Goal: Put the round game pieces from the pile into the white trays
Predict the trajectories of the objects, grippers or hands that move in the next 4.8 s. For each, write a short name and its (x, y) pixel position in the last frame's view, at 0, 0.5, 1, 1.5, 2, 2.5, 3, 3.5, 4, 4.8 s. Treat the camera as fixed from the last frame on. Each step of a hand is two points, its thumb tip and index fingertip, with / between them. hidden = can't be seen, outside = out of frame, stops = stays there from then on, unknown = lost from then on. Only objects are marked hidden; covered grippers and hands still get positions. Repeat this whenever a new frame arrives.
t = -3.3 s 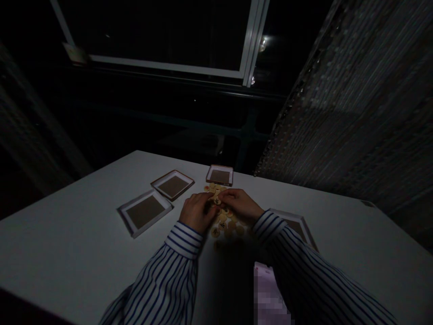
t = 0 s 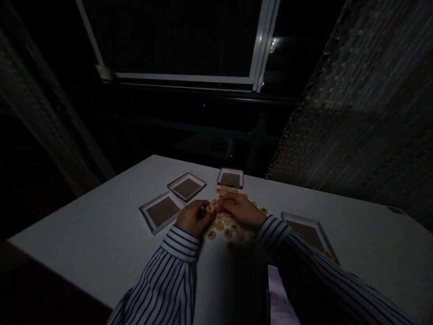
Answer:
left hand: (212, 212)/(210, 206) (208, 206)/(207, 204) (208, 205)/(208, 206) (208, 205)/(207, 203) (197, 195)/(200, 191) (197, 195)/(200, 189) (199, 196)/(202, 190) (220, 212)/(221, 206) (223, 216)/(224, 211) (224, 202)/(222, 203)
right hand: (219, 204)/(217, 206) (230, 201)/(228, 203) (227, 200)/(225, 202) (220, 203)/(220, 201) (216, 204)/(217, 204) (213, 194)/(214, 195) (219, 194)/(220, 196) (229, 204)/(227, 205) (234, 203)/(231, 204) (228, 203)/(222, 202)

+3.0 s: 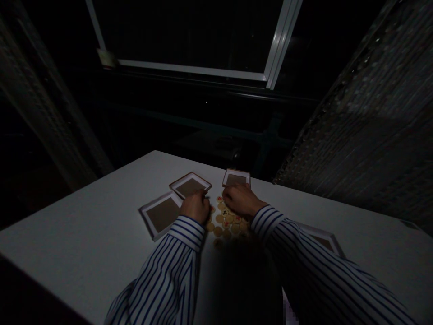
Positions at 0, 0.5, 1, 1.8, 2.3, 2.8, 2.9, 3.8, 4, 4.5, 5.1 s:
round wooden piece with red character: hidden hidden hidden (234, 208) (233, 213) (228, 219) (225, 222) (207, 240) (208, 241) (208, 243) hidden
left hand: (205, 199)/(208, 193) (228, 218)/(229, 212) (231, 223)/(231, 217) (235, 209)/(231, 210) (235, 214)/(230, 208) (229, 228)/(227, 215) (226, 229)/(225, 218) (207, 246)/(208, 236) (207, 246)/(209, 236) (210, 247)/(212, 232) (226, 213)/(225, 211)
right hand: (226, 199)/(226, 201) (238, 211)/(235, 211) (244, 209)/(240, 211) (238, 211)/(232, 208) (238, 212)/(233, 209) (231, 220)/(228, 218) (230, 221)/(226, 220) (240, 223)/(240, 219) (240, 223)/(240, 219) (239, 222)/(240, 215) (264, 204)/(264, 201)

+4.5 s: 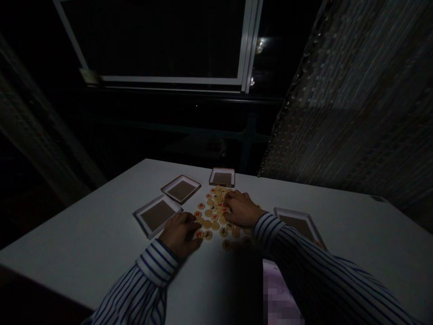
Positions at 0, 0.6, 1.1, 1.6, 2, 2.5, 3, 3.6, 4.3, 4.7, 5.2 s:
round wooden piece with red character: hidden hidden (219, 206) (219, 206) (200, 198) (201, 206) stops
left hand: (200, 238)/(202, 225) (213, 207)/(212, 205) (218, 208)/(219, 204) (222, 207)/(221, 205) (202, 198)/(201, 198) (199, 200)/(195, 205) (199, 201)/(196, 206) (195, 200)/(194, 197) (191, 200)/(192, 200) (194, 200)/(194, 202) (201, 200)/(203, 200)
right hand: (225, 214)/(226, 207) (248, 195)/(249, 192) (249, 196)/(250, 195) (248, 194)/(247, 190) (244, 194)/(243, 189) (237, 201)/(236, 198) (236, 211)/(234, 212) (227, 213)/(228, 211) (204, 215)/(203, 213) (206, 214)/(205, 213) (233, 208)/(231, 208)

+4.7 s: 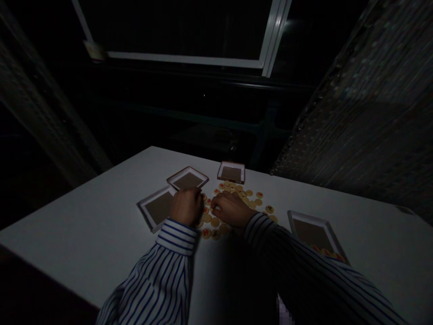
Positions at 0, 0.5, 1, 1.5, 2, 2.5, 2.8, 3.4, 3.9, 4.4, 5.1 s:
round wooden piece with dark character: hidden hidden hidden hidden hidden hidden hidden (249, 218) (248, 221) (245, 234) (242, 241)
left hand: (202, 195)/(201, 197) (209, 196)/(211, 195) (217, 200)/(217, 203) (217, 200)/(217, 203) (219, 201)/(220, 201) (225, 206)/(226, 206) (228, 208)/(229, 209) (242, 226)/(244, 212) (247, 227)/(247, 216) (247, 237)/(250, 231) (247, 239)/(249, 239)
right hand: (214, 211)/(212, 209) (245, 208)/(241, 206) (248, 215)/(249, 214) (249, 217)/(248, 216) (251, 224)/(251, 225) (247, 240)/(249, 238) (249, 239)/(247, 237) (251, 222)/(251, 218) (250, 219)/(250, 219) (266, 214)/(266, 215) (266, 246)/(264, 244)

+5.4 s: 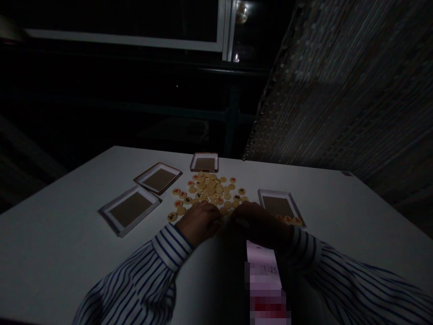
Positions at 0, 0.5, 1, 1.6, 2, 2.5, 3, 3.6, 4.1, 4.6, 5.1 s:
round wooden piece with red character: hidden hidden hidden (224, 216) (223, 214) (234, 213) (257, 204) (267, 202) (265, 202) (267, 203) (269, 202)
left hand: (220, 223)/(225, 219) (208, 208)/(216, 202) (209, 212)/(219, 203) (225, 224)/(225, 212) (224, 219)/(225, 210) (234, 219)/(235, 207) (257, 209)/(260, 198) (267, 207)/(269, 196) (266, 207)/(264, 197) (268, 208)/(266, 198) (267, 203)/(264, 199)
right hand: (235, 227)/(234, 227) (221, 237)/(223, 235) (228, 226)/(226, 224) (230, 212)/(231, 219) (242, 202)/(241, 204) (270, 195)/(263, 194) (276, 201)/(270, 199) (285, 195)/(280, 195) (275, 203)/(271, 202) stops

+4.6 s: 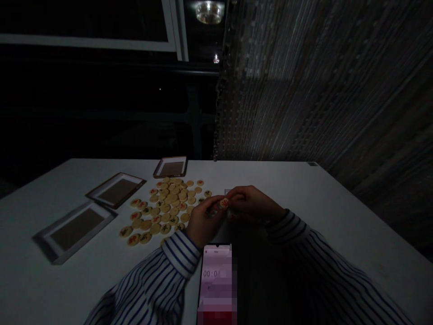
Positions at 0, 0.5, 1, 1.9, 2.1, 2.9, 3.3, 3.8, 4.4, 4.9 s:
round wooden piece with red character: (225, 203) (226, 202) (226, 203) (222, 203) (223, 203) (224, 204) (224, 203) (224, 201) (225, 200) (232, 199)
left hand: (226, 208)/(225, 198) (223, 203)/(223, 199) (224, 204)/(226, 204) (220, 201)/(220, 201) (221, 201)/(220, 201) (221, 202)/(222, 202) (222, 203)/(222, 203) (220, 201)/(220, 202) (221, 202)/(221, 201) (227, 219)/(229, 210)

